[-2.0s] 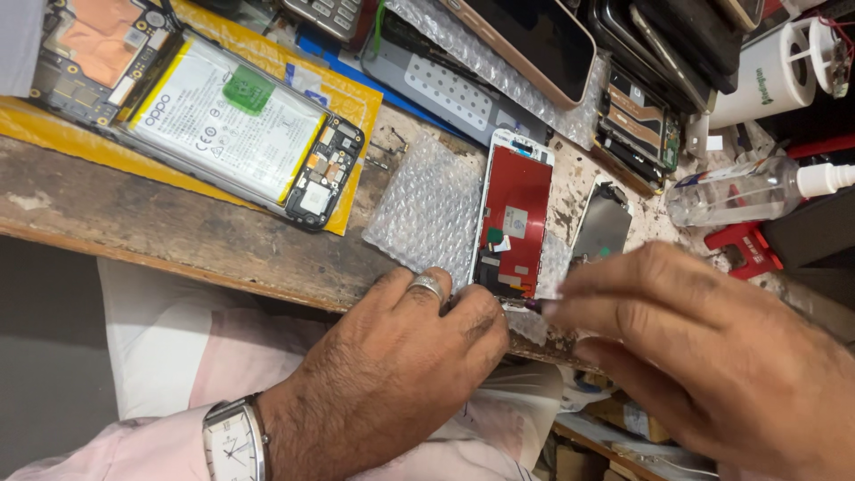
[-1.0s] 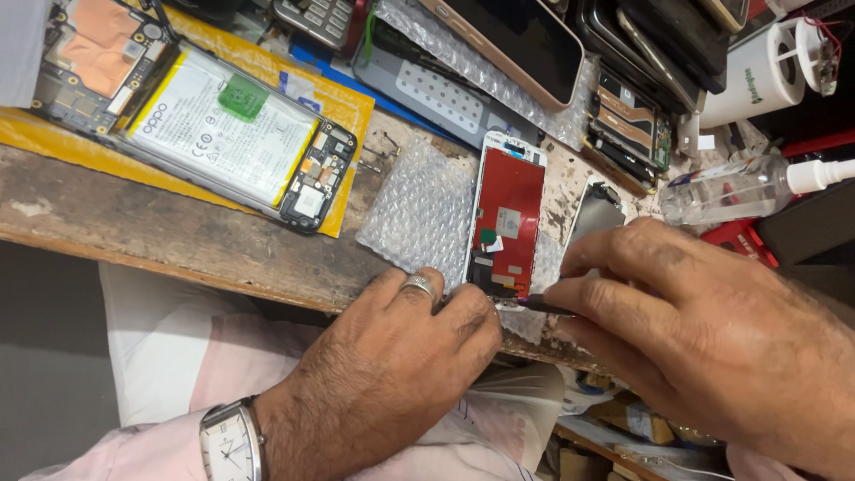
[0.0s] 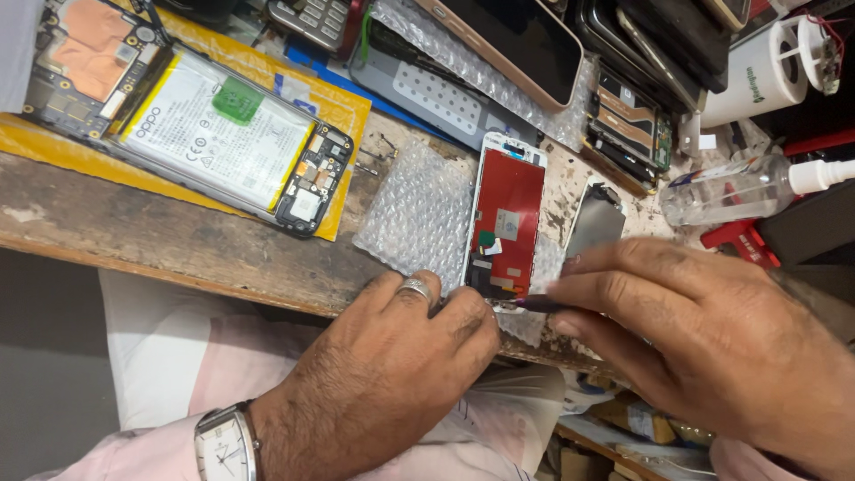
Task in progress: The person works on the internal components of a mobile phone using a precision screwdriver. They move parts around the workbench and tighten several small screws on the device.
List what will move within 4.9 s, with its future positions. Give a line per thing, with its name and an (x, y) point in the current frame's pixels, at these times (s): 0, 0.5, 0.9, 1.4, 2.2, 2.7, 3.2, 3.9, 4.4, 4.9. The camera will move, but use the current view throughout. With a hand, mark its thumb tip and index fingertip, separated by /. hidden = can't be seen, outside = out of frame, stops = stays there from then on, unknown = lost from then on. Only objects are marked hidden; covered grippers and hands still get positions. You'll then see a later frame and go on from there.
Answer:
black and purple precision screwdriver: (550, 305) (556, 309) (733, 320) (692, 363) (676, 363) (692, 344) (704, 286) (720, 261) (723, 255) (726, 234)
left hand: (455, 369)/(469, 330) (456, 366)/(477, 318) (475, 375)/(482, 324) (531, 378)/(540, 332) (598, 337)/(609, 309) (596, 348)/(597, 330) (605, 357)/(620, 335) (564, 355)/(582, 338) (499, 345)/(512, 334) (496, 348)/(509, 337)
right hand: (569, 342)/(567, 297) (573, 343)/(571, 297) (739, 327)/(773, 315) (694, 360)/(751, 365) (673, 363)/(735, 359) (690, 347)/(738, 348) (698, 294)/(719, 286) (714, 268)/(734, 260) (723, 262)/(740, 252) (725, 241)/(741, 227)

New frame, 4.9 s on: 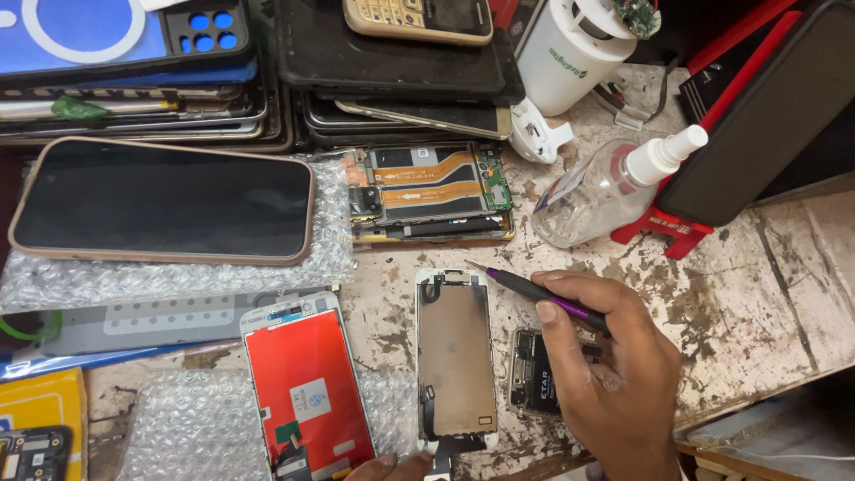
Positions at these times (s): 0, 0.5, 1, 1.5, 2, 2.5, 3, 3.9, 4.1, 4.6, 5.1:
black and purple precision screwdriver: (548, 298) (590, 367) (557, 462) (547, 466) (544, 475) outside (549, 456) outside outside outside outside
left hand: (440, 472)/(444, 458) outside (386, 460)/(400, 413) (375, 450)/(392, 432) (373, 447)/(390, 430) (378, 452)/(394, 431) outside/(337, 421) outside outside outside outside
right hand: (549, 306)/(560, 283) (599, 374)/(624, 357) (571, 463)/(622, 450) (556, 476)/(602, 451) (553, 477)/(606, 456) outside/(606, 471) (563, 467)/(614, 451) outside outside outside outside

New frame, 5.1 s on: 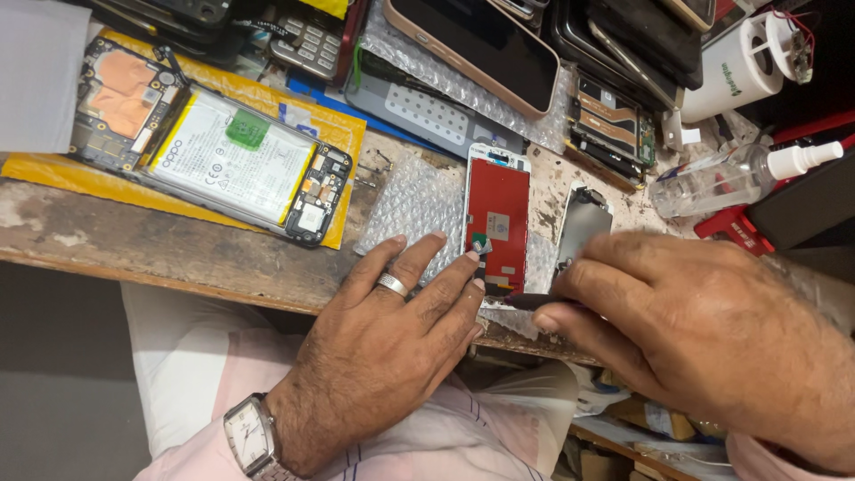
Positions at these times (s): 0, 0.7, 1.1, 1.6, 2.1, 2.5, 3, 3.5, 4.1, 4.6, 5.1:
black and purple precision screwdriver: (538, 302) (539, 297) (551, 300) (561, 302) (550, 293) (650, 314) outside (744, 333) (737, 355) (714, 369) (702, 372)
left hand: (469, 341)/(468, 286) (474, 341)/(473, 288) (478, 337)/(478, 287) (481, 336)/(481, 286) (476, 334)/(481, 285) (461, 348)/(469, 304) (428, 372)/(431, 333) (558, 328)/(565, 275) (630, 318)/(619, 282) (624, 258)/(605, 205) (608, 251)/(595, 198)
right hand: (549, 330)/(569, 289) (559, 328)/(550, 283) (548, 332)/(527, 276) (555, 341)/(545, 298) (537, 322)/(541, 291) (648, 321)/(699, 304) (583, 389)/(610, 374) (752, 337)/(797, 338) (745, 359)/(785, 373) (717, 363)/(731, 368) (713, 355)/(718, 350)

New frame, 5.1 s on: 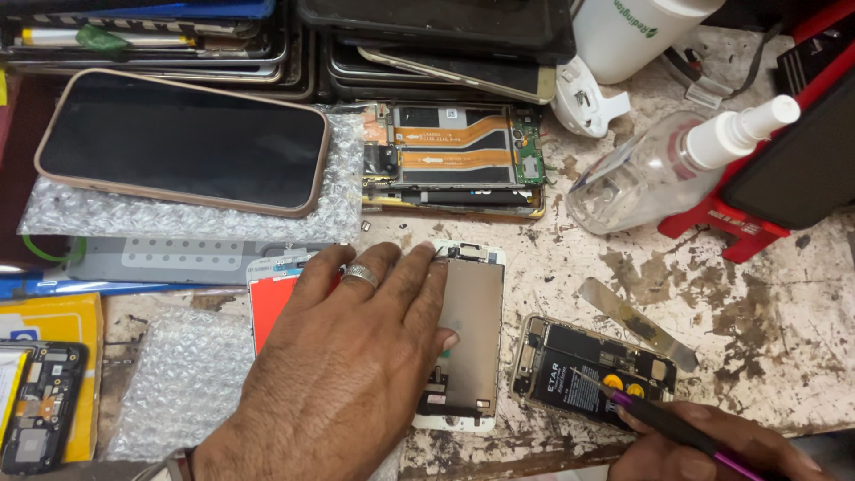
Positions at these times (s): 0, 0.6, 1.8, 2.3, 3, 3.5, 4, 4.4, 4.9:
black and purple precision screwdriver: (681, 432) (668, 427) (623, 401) (618, 394) (628, 408) (644, 425) (659, 438) (651, 435) (646, 429)
white phone screen with grey metal backplate: (465, 334) (465, 334) (465, 334) (465, 334) (465, 334) (465, 334) (432, 333) (429, 332) (441, 334)
left hand: (443, 339)/(424, 266) (431, 338)/(422, 263) (420, 438)/(429, 390) (424, 473)/(427, 434) (426, 464)/(426, 435) outside/(436, 441) (385, 479)/(413, 429) (370, 473)/(400, 437) (372, 475)/(399, 441)
right hand: (687, 406)/(703, 391) (697, 408)/(671, 382) (621, 401)/(691, 407) (612, 401)/(685, 418) (623, 412)/(703, 425) (640, 424)/(724, 438) (656, 438)/(734, 456) (656, 437)/(731, 454) (657, 433)/(720, 453)

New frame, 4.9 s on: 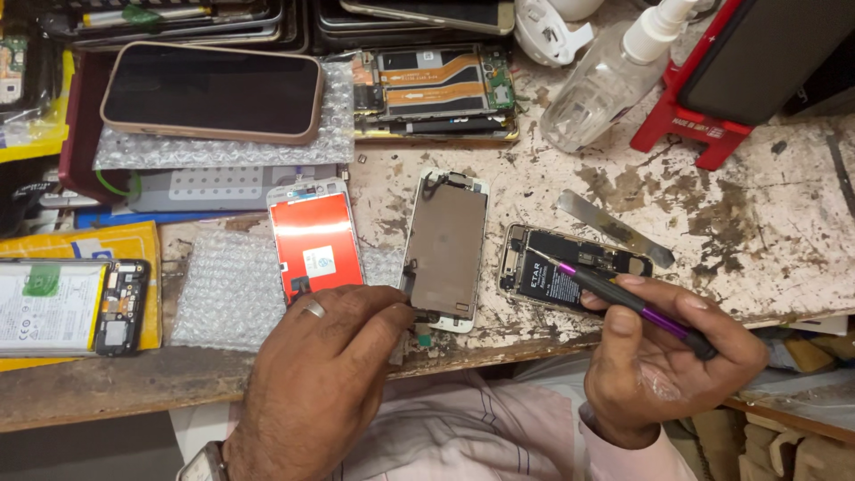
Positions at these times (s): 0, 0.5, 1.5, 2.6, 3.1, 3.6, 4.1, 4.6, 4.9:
black and purple precision screwdriver: (625, 301) (618, 296) (618, 292) (636, 287) (643, 292) (637, 290) (635, 290) (632, 291) (640, 209)
opened phone with orange flex cables: (433, 91) (433, 91) (433, 91) (433, 91) (463, 73) (464, 58) (467, 55) (475, 57) (471, 78)
left hand: (384, 347)/(404, 315) (387, 377)/(405, 345) (398, 375)/(418, 337) (387, 165)/(382, 157) (425, 119)/(403, 120) (415, 85)/(391, 94) (410, 87)/(395, 87) (415, 87)/(391, 80) (408, 99)/(395, 107)
right hand: (634, 302)/(692, 310) (625, 297)/(676, 301) (625, 297)/(684, 299) (639, 293)/(709, 292) (651, 301)/(714, 301) (643, 300)/(714, 296) (640, 300)/(706, 294) (635, 302)/(697, 295) (620, 217)/(655, 198)

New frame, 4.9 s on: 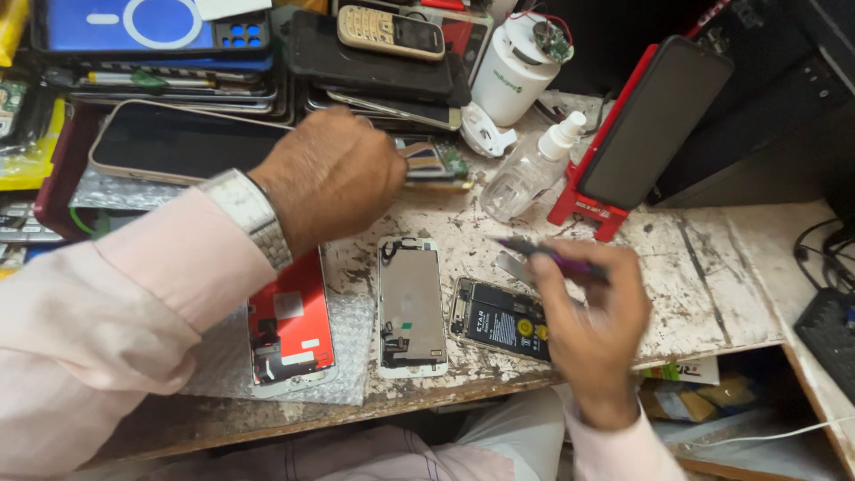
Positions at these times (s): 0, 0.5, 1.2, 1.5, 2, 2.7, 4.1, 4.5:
black and purple precision screwdriver: (554, 258) (507, 206) (502, 238) (477, 291) (402, 322) (392, 326) (391, 332) (402, 339)
opened phone with orange flex cables: (422, 160) (416, 166) (398, 178) (385, 165) stops
left hand: (378, 174)/(367, 179) (363, 213)/(361, 211) (349, 215)/(353, 200) (233, 339)/(227, 318) (262, 360)/(264, 324) (267, 355)/(264, 338) stops
right hand: (542, 264)/(564, 250) (491, 209)/(507, 199) (501, 242)/(521, 229) (476, 287)/(511, 283) (399, 317)/(435, 310) (394, 323)/(422, 313) (388, 330)/(419, 323) (402, 335)/(430, 323)

